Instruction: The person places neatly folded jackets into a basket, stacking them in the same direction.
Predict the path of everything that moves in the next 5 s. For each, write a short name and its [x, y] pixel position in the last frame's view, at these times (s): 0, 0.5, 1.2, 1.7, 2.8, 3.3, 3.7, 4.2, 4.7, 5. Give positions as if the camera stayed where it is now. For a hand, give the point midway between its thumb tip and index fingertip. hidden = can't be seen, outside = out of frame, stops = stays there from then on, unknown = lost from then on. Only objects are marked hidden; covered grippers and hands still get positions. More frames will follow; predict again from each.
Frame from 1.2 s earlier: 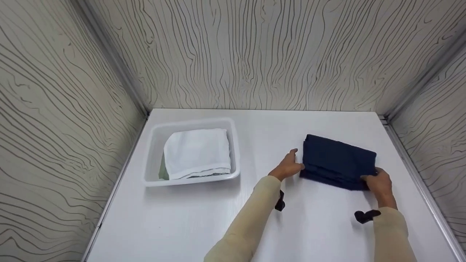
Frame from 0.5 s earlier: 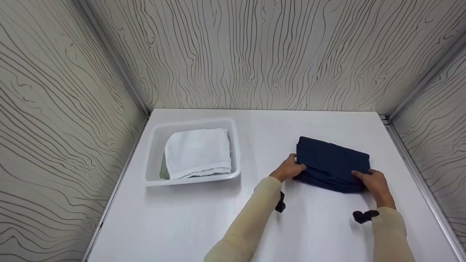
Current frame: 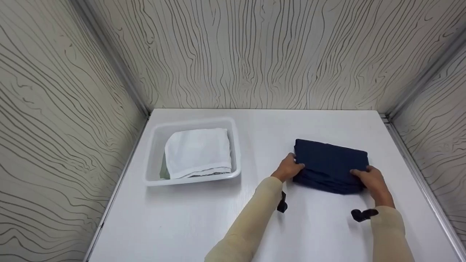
folded navy blue jacket: [330, 166] [329, 167] [323, 162] [320, 157] [310, 146] [296, 137] [283, 133] [267, 129] [248, 127] [238, 127]
left hand: [306, 168] [305, 166] [299, 158] [295, 151] [283, 139] [270, 133] [257, 129] [242, 127] [224, 127] [214, 127]
right hand: [367, 173] [365, 172] [357, 166] [352, 162] [344, 152] [331, 141] [317, 136] [302, 131] unknown

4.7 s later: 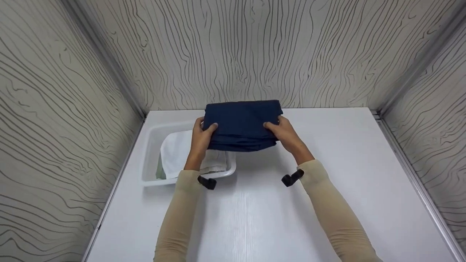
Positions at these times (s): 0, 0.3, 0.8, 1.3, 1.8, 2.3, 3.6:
folded navy blue jacket: [242, 126] [232, 126] [218, 128] [205, 131] [195, 137] [192, 143] [193, 153]
left hand: [219, 126] [209, 126] [194, 129] [181, 133] [173, 140] [170, 147] [173, 159]

